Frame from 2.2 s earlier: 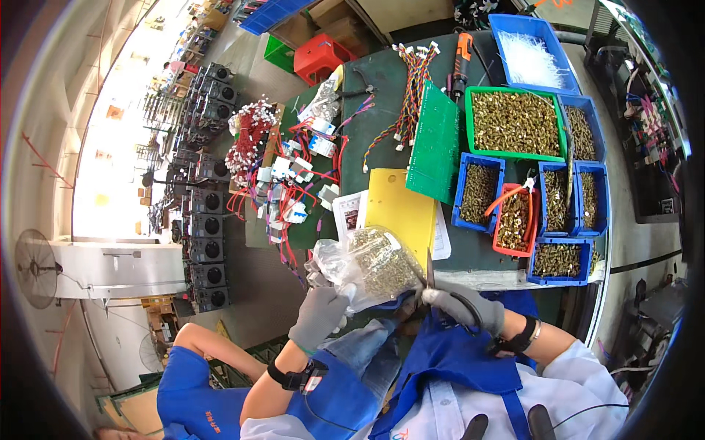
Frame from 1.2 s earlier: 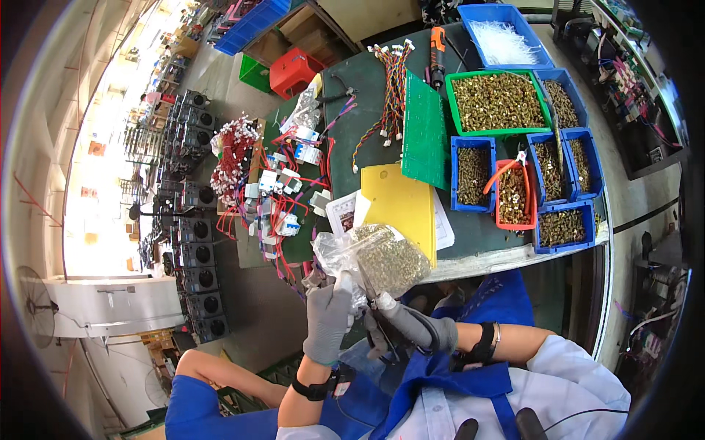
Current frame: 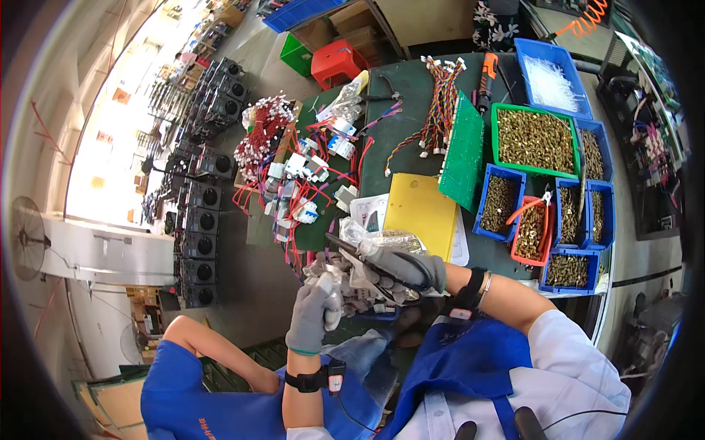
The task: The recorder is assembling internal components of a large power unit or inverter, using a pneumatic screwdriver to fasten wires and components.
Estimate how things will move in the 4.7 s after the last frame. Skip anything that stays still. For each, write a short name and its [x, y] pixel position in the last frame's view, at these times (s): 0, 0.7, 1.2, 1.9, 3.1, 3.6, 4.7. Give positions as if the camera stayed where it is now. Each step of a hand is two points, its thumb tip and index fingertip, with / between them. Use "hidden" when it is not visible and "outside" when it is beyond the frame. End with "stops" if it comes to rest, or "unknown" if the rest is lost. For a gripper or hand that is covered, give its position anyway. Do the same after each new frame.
clear plastic bag of brass screws: [386, 251] [395, 270] [395, 270] [402, 275] [583, 333] [622, 303] [624, 262]
black-handled scissors: [374, 264] [470, 256] [472, 252] [478, 258] stops
knotted plastic bag top scrap: [328, 284] [461, 289] hidden hidden hidden hidden hidden
left hand: [326, 277]/[334, 301] [467, 286]/[469, 272] [465, 264]/[465, 260] [429, 297]/[402, 269] [525, 272]/[561, 275] [603, 271]/[607, 295] [591, 264]/[608, 272]
right hand: [367, 252]/[374, 281] [482, 275]/[485, 258] [489, 258]/[484, 222] [386, 263]/[380, 259] [653, 341]/[667, 308] [658, 299]/[658, 303] [643, 218]/[639, 219]

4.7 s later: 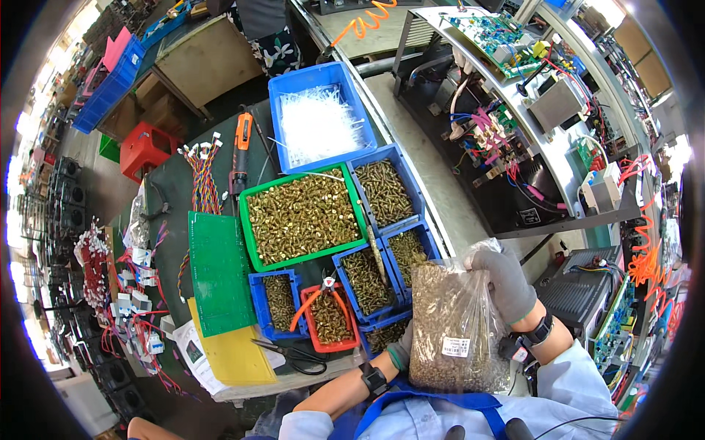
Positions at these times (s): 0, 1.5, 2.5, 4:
clear plastic bag of brass screws: [457, 327] [460, 333] [456, 328] [465, 349]
right hand: [478, 262]/[471, 267] [463, 275]/[460, 275] [457, 264]/[453, 265] [501, 317]/[494, 309]

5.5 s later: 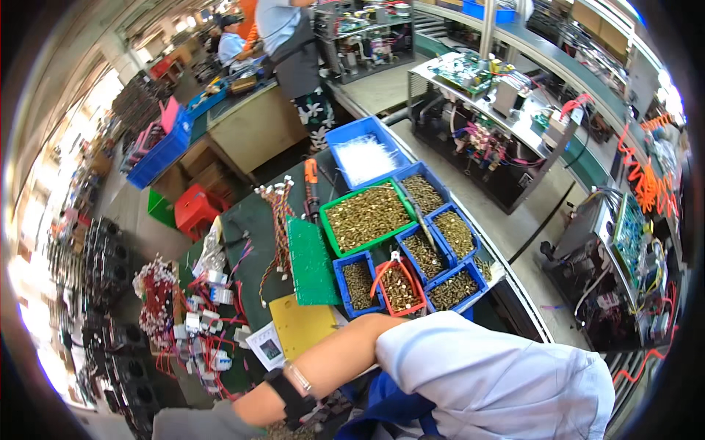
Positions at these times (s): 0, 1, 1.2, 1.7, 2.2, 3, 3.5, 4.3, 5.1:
black-handled scissors: [373, 330] [373, 330] [373, 330] [373, 330] [373, 330] hidden hidden hidden [370, 353]
knotted plastic bag top scrap: hidden hidden hidden hidden [436, 376] [601, 402] hidden hidden hidden
left hand: [280, 388]/[293, 376] [325, 304]/[344, 302] [399, 313]/[408, 318] [412, 326]/[396, 334] [440, 368]/[438, 375] [527, 341]/[513, 346] [523, 342]/[507, 350] [434, 361]/[435, 361] [396, 396]/[400, 395]
right hand: outside [493, 299]/[492, 298] [488, 333]/[487, 335] [454, 336]/[452, 337] [443, 378]/[442, 363] [598, 405]/[603, 402] [573, 389]/[570, 393] [562, 419]/[553, 412] [388, 369]/[387, 356]

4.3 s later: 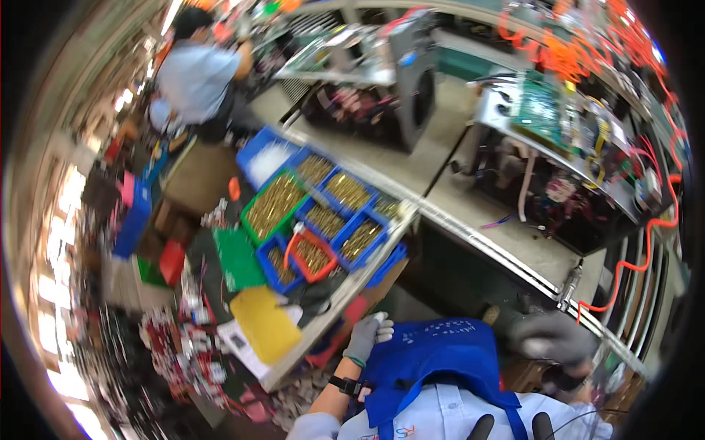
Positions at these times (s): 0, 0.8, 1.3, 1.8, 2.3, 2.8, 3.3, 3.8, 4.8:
black-handled scissors: hidden [304, 318] [425, 299] hidden hidden hidden hidden hidden hidden
red plastic stool: [481, 384] [481, 384] [481, 384] [481, 384] [481, 384] [481, 384] [481, 384] [448, 384] [412, 325]
left hand: [381, 316]/[388, 317] [365, 362]/[371, 360] [372, 293]/[355, 287] [345, 307]/[334, 309] [409, 287]/[405, 278] [440, 226]/[431, 213] [442, 151]/[442, 144] [430, 156]/[425, 140] [438, 134]/[437, 128]
right hand: [532, 349]/[518, 343] [325, 331]/[323, 320] [432, 316]/[436, 311] [378, 276]/[380, 269] [470, 324]/[475, 316] [563, 299]/[566, 291] [516, 411]/[514, 415] [468, 412]/[456, 420] [535, 392]/[535, 389]

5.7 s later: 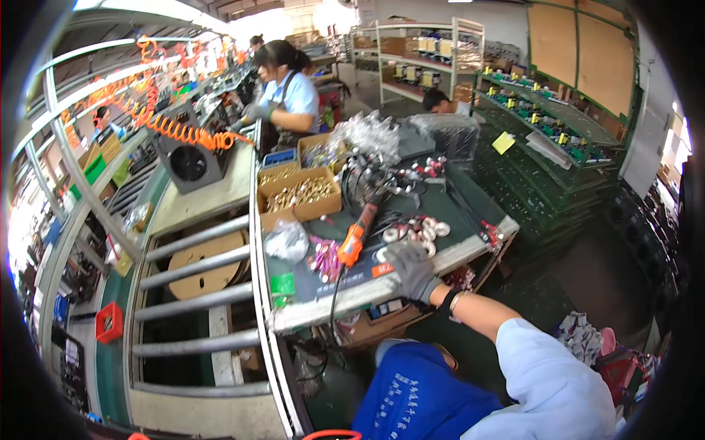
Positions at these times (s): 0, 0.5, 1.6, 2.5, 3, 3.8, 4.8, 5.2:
red plastic stool: [444, 355] [444, 355] [444, 355] [444, 355] [444, 355] [444, 355] [444, 355] [426, 419]
left hand: outside outside outside [519, 403]/[522, 418] [524, 407]/[527, 417] [537, 407]/[541, 410] outside [441, 430]/[438, 432]
right hand: [387, 283]/[387, 252] [391, 301]/[388, 267] [416, 347]/[404, 343] [357, 363]/[356, 360] [387, 367]/[388, 363] [403, 378]/[403, 375] [376, 206]/[373, 206] [428, 198]/[428, 201]

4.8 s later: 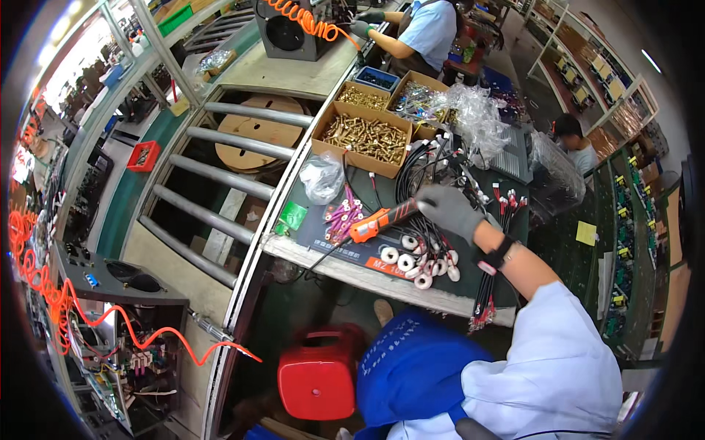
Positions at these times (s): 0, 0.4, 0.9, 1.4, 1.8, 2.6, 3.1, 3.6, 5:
red plastic stool: [319, 376] [312, 378] [318, 378] [309, 398] [316, 393] [332, 384] hidden hidden hidden
black cable with white ring coil: hidden [466, 249] [506, 176] [414, 292] [163, 349] [133, 393] [153, 400] [190, 408] [179, 406]
left hand: [344, 431]/[345, 430] [321, 389]/[321, 387] [349, 414]/[355, 413] [342, 423]/[348, 426] [279, 411]/[290, 413] [310, 424]/[331, 409] [246, 424]/[257, 421] [223, 399]/[213, 392] [164, 427]/[164, 418]
right hand: [420, 208]/[420, 203] [471, 236]/[469, 239] [523, 160]/[514, 156] [475, 246]/[437, 231] [184, 397]/[197, 392] [129, 402]/[141, 389] [151, 410]/[166, 399] [209, 437]/[208, 427] [195, 359]/[188, 353]

